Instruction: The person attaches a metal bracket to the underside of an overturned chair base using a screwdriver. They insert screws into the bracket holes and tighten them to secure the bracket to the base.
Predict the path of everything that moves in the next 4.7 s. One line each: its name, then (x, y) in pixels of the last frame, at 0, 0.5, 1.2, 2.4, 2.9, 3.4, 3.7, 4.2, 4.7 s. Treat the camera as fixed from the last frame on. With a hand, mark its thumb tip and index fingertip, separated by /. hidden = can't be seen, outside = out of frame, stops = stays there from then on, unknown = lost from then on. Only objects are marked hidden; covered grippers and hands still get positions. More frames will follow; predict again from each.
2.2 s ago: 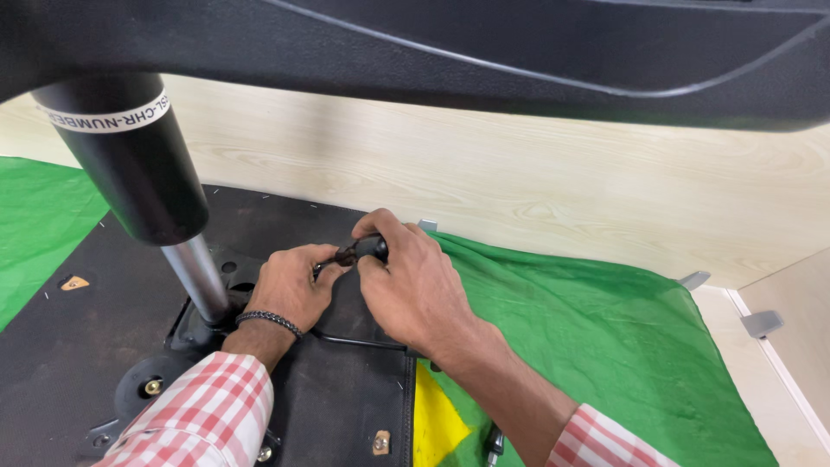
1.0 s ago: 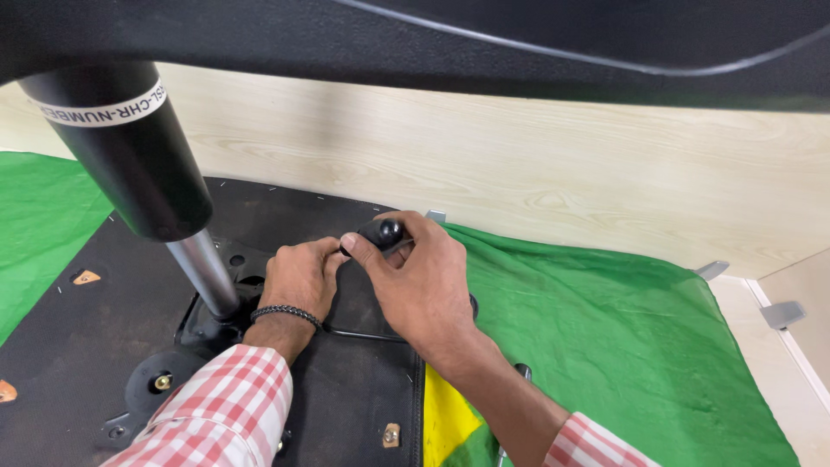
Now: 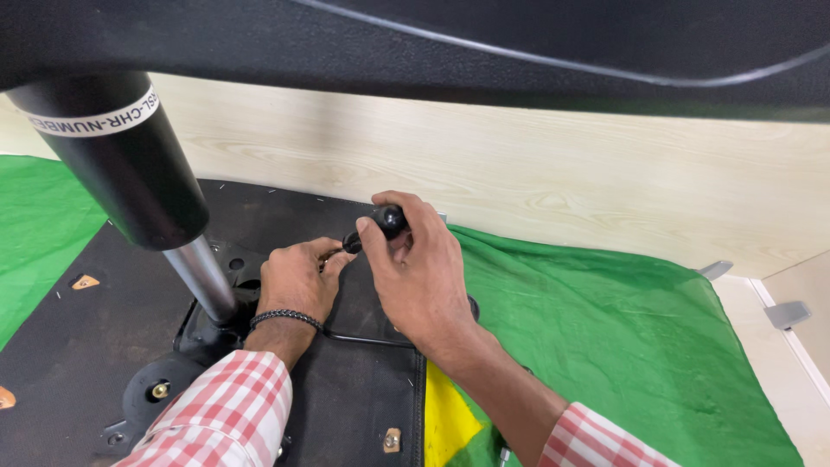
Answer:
black-handled screwdriver: (363, 236) (364, 232) (371, 229) (372, 230) (370, 229) (371, 228) (368, 233) (386, 245) (368, 230)
right hand: (363, 222)/(381, 197) (376, 246)/(374, 197) (373, 233)/(394, 208) (383, 241)/(384, 193) (366, 233)/(398, 192) (385, 241)/(389, 191) (362, 246)/(391, 202) (374, 235)/(405, 253) (365, 244)/(381, 209)

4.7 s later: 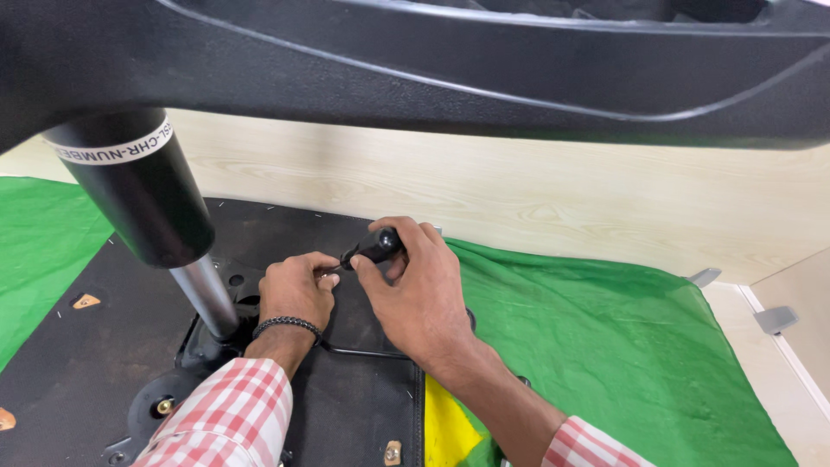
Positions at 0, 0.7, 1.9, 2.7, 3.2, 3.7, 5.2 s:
black-handled screwdriver: (364, 252) (364, 243) (356, 251) (405, 283) (404, 284) (405, 283) (398, 285)
left hand: (335, 277)/(334, 263) (339, 271)/(335, 266) (324, 287)/(329, 266) (331, 274)/(322, 274) (334, 271)/(321, 262) (336, 268)/(313, 269) (329, 273)/(314, 269)
right hand: (361, 265)/(377, 231) (355, 243)/(377, 224) (356, 259)/(373, 232) (417, 289)/(428, 275) (412, 290)/(425, 276) (414, 286)/(427, 276) (404, 291)/(423, 277)

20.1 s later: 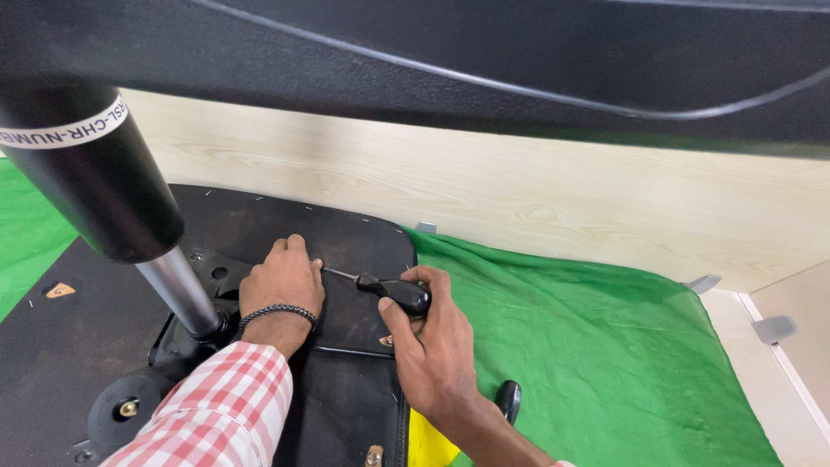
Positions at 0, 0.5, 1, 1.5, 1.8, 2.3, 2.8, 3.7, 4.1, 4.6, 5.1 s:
left hand: (317, 265)/(294, 260) (317, 265)/(303, 263) (321, 256)/(295, 259) (317, 265)/(294, 264) (317, 262)/(301, 263) (319, 256)/(300, 272) (321, 259)/(289, 258) (320, 255)/(301, 273) (320, 257)/(300, 277) (311, 271)/(299, 261) (320, 257)/(300, 274)

